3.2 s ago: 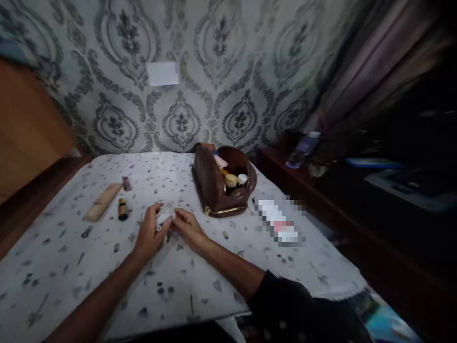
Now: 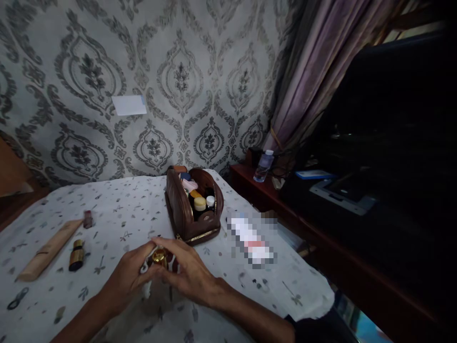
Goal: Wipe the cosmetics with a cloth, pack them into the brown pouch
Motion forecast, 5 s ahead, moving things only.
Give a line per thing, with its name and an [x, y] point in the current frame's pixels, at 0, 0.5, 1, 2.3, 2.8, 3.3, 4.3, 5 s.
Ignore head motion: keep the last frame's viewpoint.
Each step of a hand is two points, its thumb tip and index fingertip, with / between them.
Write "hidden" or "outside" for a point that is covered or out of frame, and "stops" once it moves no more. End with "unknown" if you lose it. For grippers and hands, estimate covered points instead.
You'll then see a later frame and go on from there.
white wiping cloth: [146, 278] [167, 292] [159, 296] [156, 288] [161, 285] [163, 287] [182, 226] [180, 228]
shiny gold cosmetic tube: [159, 257] [184, 241] [175, 247] [177, 244] [176, 245] [190, 239] [215, 203] [214, 207]
left hand: [164, 261]/[159, 262] [172, 258]/[173, 245] [165, 254]/[163, 262] [161, 247]/[158, 263] [162, 248]/[161, 259] [163, 247]/[165, 252] [183, 217]/[195, 203] [182, 215]/[193, 205]
right hand: [155, 271]/[152, 239] [187, 237]/[194, 231] [183, 241]/[185, 239] [181, 243]/[185, 238] [181, 245]/[185, 238] [199, 235]/[200, 226] [215, 207]/[211, 197] [222, 212]/[211, 209]

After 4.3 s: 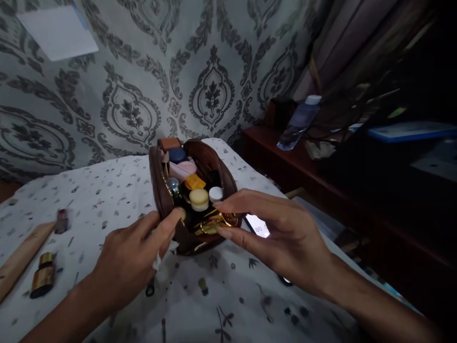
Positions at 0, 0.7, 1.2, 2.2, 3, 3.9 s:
white wiping cloth: [161, 257] [156, 263] [157, 263] [141, 288] outside outside
left hand: [164, 234]/[183, 209] [164, 231]/[181, 211] [160, 233]/[180, 211] [152, 245]/[168, 215] [18, 314]/[38, 295] [30, 313]/[49, 301]
right hand: [219, 228]/[209, 211] [234, 237]/[211, 231] [223, 226]/[203, 208] [214, 232]/[202, 236] [166, 252]/[160, 245] [188, 231]/[183, 230]

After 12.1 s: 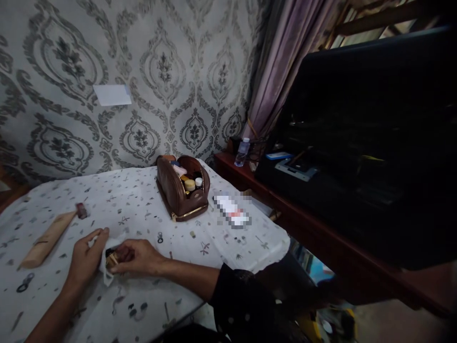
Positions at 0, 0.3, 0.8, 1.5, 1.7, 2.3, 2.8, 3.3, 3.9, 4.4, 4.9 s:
white wiping cloth: [108, 264] [98, 264] [92, 261] [119, 257] [120, 256] [123, 257] [118, 257] [127, 260] [114, 254] [116, 256] [108, 265]
small dark bottle with gold cap: [112, 258] [111, 261] [116, 251] [128, 243] [127, 242] [134, 245] [134, 245] [132, 244] [130, 241] [128, 260] [120, 258]
left hand: [112, 231]/[104, 241] [106, 228]/[104, 235] [106, 223]/[108, 232] [127, 243]/[132, 240] [126, 243]/[128, 243] [132, 255]/[127, 252] [125, 243]/[123, 258] [129, 252]/[132, 250] [123, 239]/[119, 254] [123, 241]/[120, 247] [110, 235]/[110, 250]
right hand: [106, 275]/[110, 257] [106, 275]/[108, 263] [105, 267]/[112, 259] [115, 259]/[118, 256] [124, 247]/[122, 245] [127, 239]/[133, 237] [126, 238]/[131, 238] [126, 237]/[126, 228] [121, 245]/[125, 241] [117, 259]/[119, 255] [116, 271]/[117, 243]

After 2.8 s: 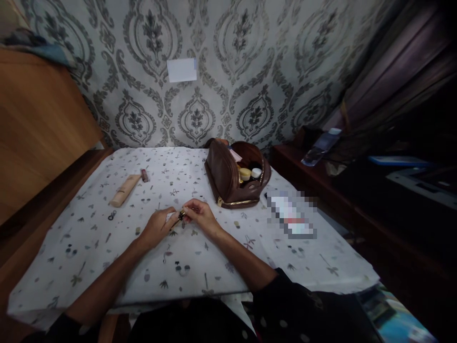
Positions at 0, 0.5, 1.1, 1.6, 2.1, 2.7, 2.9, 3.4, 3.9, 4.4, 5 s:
small dark bottle with gold cap: [181, 215] [180, 213] [179, 211] [177, 226] [172, 221] [177, 210] [179, 214] [184, 209] [201, 202] [276, 172] [271, 163]
left hand: [180, 212]/[175, 223] [182, 220]/[182, 219] [178, 208]/[173, 219] [178, 210]/[174, 213] [170, 201]/[167, 213] [181, 218]/[174, 197] [182, 222]/[171, 195] [185, 217]/[180, 200] [187, 212]/[184, 208] [194, 197]/[201, 189] [226, 181]/[231, 164]
right hand: [182, 208]/[184, 209] [182, 207]/[181, 200] [178, 212]/[179, 210] [173, 222]/[174, 220] [172, 231]/[172, 209] [175, 224]/[178, 202] [177, 220]/[180, 205] [182, 209]/[187, 207] [200, 195]/[200, 200] [280, 166]/[272, 170] [274, 158]/[264, 162]

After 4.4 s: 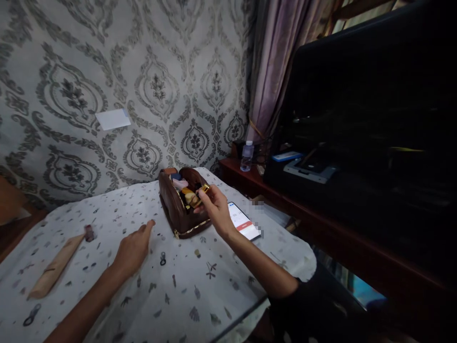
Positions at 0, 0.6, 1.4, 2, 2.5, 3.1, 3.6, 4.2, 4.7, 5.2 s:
small dark bottle with gold cap: [200, 195] [197, 187] [192, 193] [181, 199] hidden hidden hidden hidden hidden hidden
left hand: [143, 242]/[153, 228] [170, 214]/[172, 195] [177, 211]/[177, 200] [176, 211]/[177, 199] [177, 211]/[178, 198] [177, 211]/[179, 198] [178, 215]/[189, 204] [183, 219]/[187, 219] stops
right hand: [198, 190]/[199, 193] [194, 183]/[193, 187] [192, 192]/[192, 189] [183, 203]/[180, 197] [183, 206]/[180, 205] [187, 210]/[183, 213] [193, 206]/[186, 200] [188, 199]/[187, 202] [188, 205]/[183, 199] [187, 204]/[184, 206]

